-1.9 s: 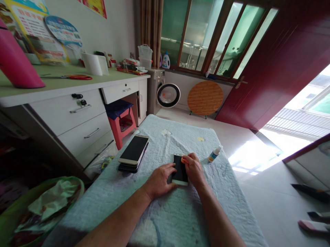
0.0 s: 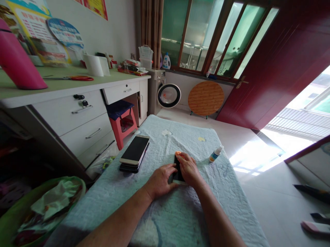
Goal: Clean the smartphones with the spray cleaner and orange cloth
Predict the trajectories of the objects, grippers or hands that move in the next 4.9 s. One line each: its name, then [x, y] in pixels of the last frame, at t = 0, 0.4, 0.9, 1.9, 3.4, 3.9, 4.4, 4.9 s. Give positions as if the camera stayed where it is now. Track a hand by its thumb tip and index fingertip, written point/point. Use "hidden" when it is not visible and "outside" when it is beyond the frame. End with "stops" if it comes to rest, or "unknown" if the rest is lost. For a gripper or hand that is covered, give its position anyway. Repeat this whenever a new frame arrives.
orange cloth: [178, 154] [185, 156] [186, 156] [175, 177] [192, 165] [193, 167] [193, 172] [194, 169]
left hand: [178, 187]/[179, 174] [176, 187]/[178, 173] [176, 187]/[178, 173] [181, 186]/[178, 163] [177, 187]/[178, 171] [178, 187]/[178, 170] [180, 187]/[178, 170] [184, 188]/[178, 165]
right hand: [182, 164]/[175, 156] [187, 162]/[181, 157] [187, 162]/[182, 158] [184, 184]/[176, 191] [193, 169]/[191, 162] [193, 168]/[190, 164] [192, 169]/[189, 168] [192, 167]/[189, 162]

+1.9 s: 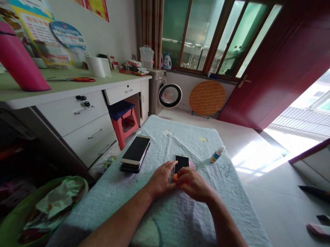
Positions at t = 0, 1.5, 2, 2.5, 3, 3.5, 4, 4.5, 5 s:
white smartphone: [181, 168] [182, 170] [182, 170] [182, 170] [180, 167] [173, 165] [171, 167] [175, 168] [177, 169]
orange cloth: [176, 178] [194, 165] [194, 168] [194, 172] [195, 170] [183, 176] [188, 169] stops
left hand: [182, 186]/[179, 163] [178, 187]/[179, 171] [179, 187]/[179, 170] [181, 187]/[179, 170] [185, 189]/[179, 165] [176, 170]/[173, 158] [168, 169]/[168, 154] [177, 178]/[173, 159] [182, 190]/[176, 163]
right hand: [185, 185]/[177, 191] [194, 169]/[192, 162] [194, 168]/[191, 164] [193, 170]/[190, 168] [193, 167]/[190, 162] [181, 173]/[179, 168] [186, 167]/[185, 162] [185, 169]/[184, 165] [187, 168]/[185, 165]

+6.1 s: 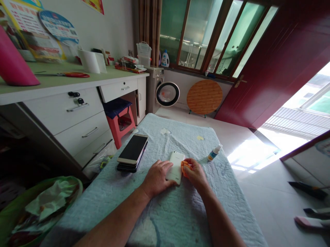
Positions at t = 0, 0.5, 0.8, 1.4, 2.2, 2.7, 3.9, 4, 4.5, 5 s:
orange cloth: [186, 168] [186, 169] [182, 168] [185, 159] [184, 160] [180, 158] [179, 159] [179, 159] [179, 158] [184, 157]
right hand: [184, 168]/[182, 163] [185, 168]/[183, 165] [182, 168]/[178, 166] [185, 160]/[182, 158] [183, 160]/[180, 161] [178, 162]/[173, 160] [178, 162]/[173, 159] [177, 162]/[173, 160] [177, 162]/[173, 159] [184, 158]/[179, 157]

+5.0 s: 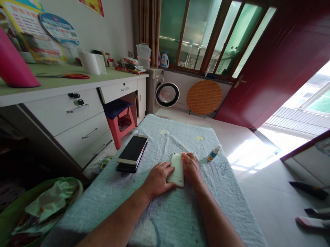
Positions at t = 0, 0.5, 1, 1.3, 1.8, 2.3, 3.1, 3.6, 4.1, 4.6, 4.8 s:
orange cloth: [184, 157] [182, 156] [176, 153] [179, 154] [181, 153] [178, 153] [185, 163] [186, 170] [186, 160] [186, 166] [186, 169]
right hand: [184, 159]/[179, 157] [183, 158]/[178, 158] [176, 153]/[173, 153] [179, 153]/[177, 154] [181, 154]/[179, 154] [178, 153]/[176, 153] [185, 162]/[182, 163] [188, 168]/[183, 168] [187, 159]/[184, 156] [187, 165]/[184, 163] [187, 167]/[184, 166]

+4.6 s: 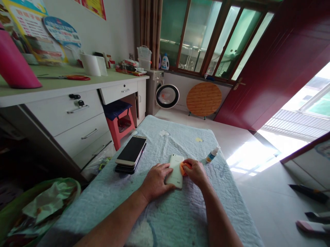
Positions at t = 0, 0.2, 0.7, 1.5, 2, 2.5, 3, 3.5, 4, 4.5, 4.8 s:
orange cloth: [184, 168] [184, 171] [183, 175] [183, 181] [178, 169] [179, 168] [176, 172] [174, 173] [175, 172] [179, 169] [181, 169]
left hand: [175, 188]/[174, 171] [176, 188]/[174, 171] [176, 188]/[174, 171] [178, 188]/[175, 171] [178, 189]/[176, 171] [179, 189]/[176, 168] [179, 187]/[176, 169] [178, 186]/[176, 170] [177, 183]/[175, 169] [178, 188]/[175, 166] [177, 188]/[174, 164]
right hand: [186, 166]/[182, 165] [185, 168]/[182, 167] [186, 173]/[182, 173] [184, 179]/[180, 180] [177, 170]/[177, 168] [178, 169]/[176, 168] [175, 173]/[171, 173] [174, 174]/[171, 175] [175, 174]/[172, 173] [177, 169]/[177, 169] [181, 169]/[180, 169]

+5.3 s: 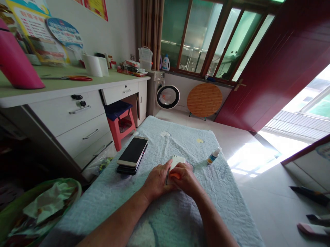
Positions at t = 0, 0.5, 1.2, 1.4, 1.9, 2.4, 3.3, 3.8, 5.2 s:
orange cloth: [175, 176] [184, 185] [184, 185] [186, 189] [177, 186] [179, 186] [173, 189] [180, 190] [177, 185]
left hand: [178, 188]/[174, 161] [180, 190]/[175, 172] [177, 192]/[175, 171] [172, 183]/[175, 171] [172, 178]/[175, 171] stops
right hand: [173, 176]/[169, 178] [186, 186]/[180, 188] [184, 189]/[180, 190] [187, 192]/[182, 192] [176, 188]/[173, 187] [179, 188]/[179, 188] [174, 192]/[173, 188] [181, 189]/[179, 192] [176, 185]/[177, 188]

